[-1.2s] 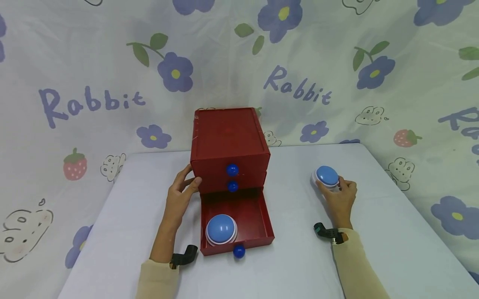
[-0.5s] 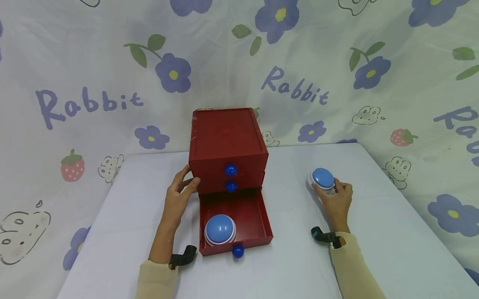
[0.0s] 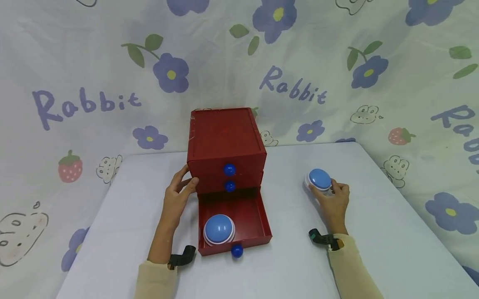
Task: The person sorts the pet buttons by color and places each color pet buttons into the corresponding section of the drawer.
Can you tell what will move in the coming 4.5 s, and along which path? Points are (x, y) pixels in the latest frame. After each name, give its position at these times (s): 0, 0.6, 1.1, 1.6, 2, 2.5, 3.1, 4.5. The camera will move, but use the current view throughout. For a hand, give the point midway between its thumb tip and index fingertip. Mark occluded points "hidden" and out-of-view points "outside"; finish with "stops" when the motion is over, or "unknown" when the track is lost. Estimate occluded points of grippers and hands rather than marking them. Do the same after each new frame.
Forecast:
blue pet button with white base: (319, 180) (315, 182) (311, 185) (305, 188) (296, 193) (288, 196) (275, 204) (248, 223)
right hand: (315, 184) (312, 187) (307, 189) (302, 193) (292, 197) (284, 202) (271, 209) (249, 219)

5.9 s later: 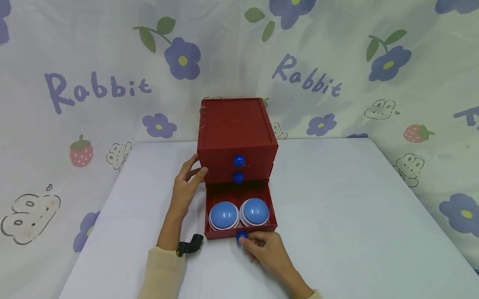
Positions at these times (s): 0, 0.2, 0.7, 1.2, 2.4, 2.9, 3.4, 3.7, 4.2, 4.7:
red drawer with blue knob: (240, 212) (240, 211) (239, 209) (240, 205) (238, 198) (239, 196) (238, 194) (239, 192) stops
right hand: (232, 245) (233, 244) (233, 240) (233, 235) (231, 220) (232, 218) (232, 214) (231, 210) (231, 205) (231, 204)

